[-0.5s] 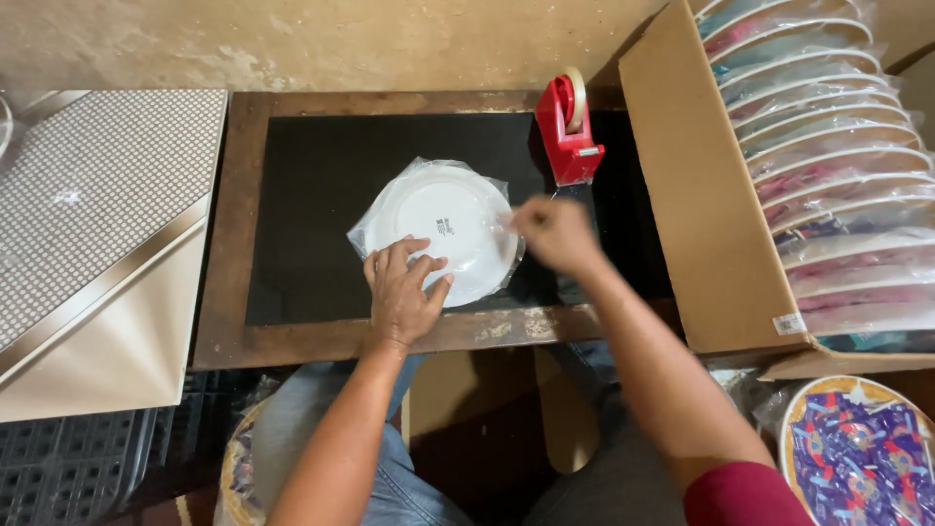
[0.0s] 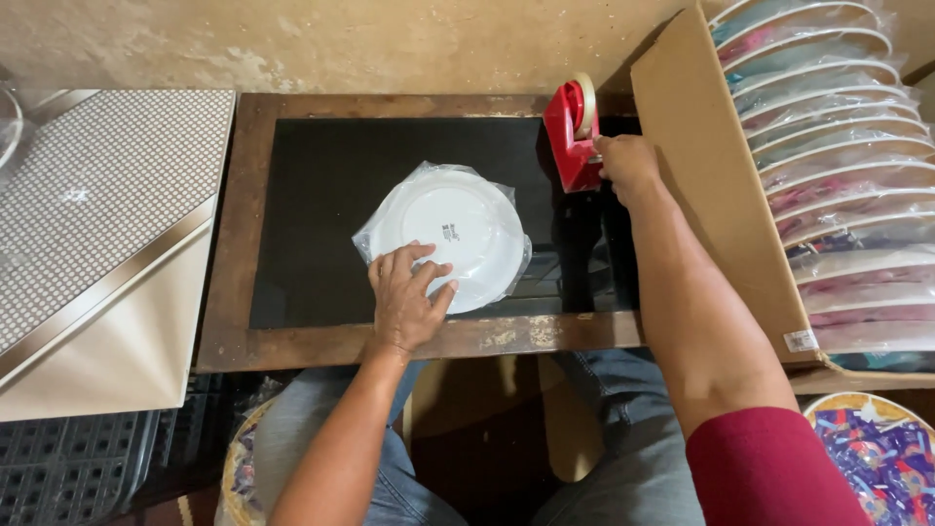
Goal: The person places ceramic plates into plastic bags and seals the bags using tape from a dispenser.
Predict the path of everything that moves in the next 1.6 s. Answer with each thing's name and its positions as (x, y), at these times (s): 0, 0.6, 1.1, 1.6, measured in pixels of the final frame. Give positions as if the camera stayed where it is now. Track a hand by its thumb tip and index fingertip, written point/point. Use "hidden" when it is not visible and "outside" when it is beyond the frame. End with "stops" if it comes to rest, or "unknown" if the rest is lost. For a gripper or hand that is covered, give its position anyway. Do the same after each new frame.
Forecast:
strip of clear tape: hidden (595, 156) (600, 169) (583, 191)
right hand: (598, 138)/(598, 150) (604, 158)/(612, 159) (594, 166)/(604, 172) (598, 188)/(599, 196)

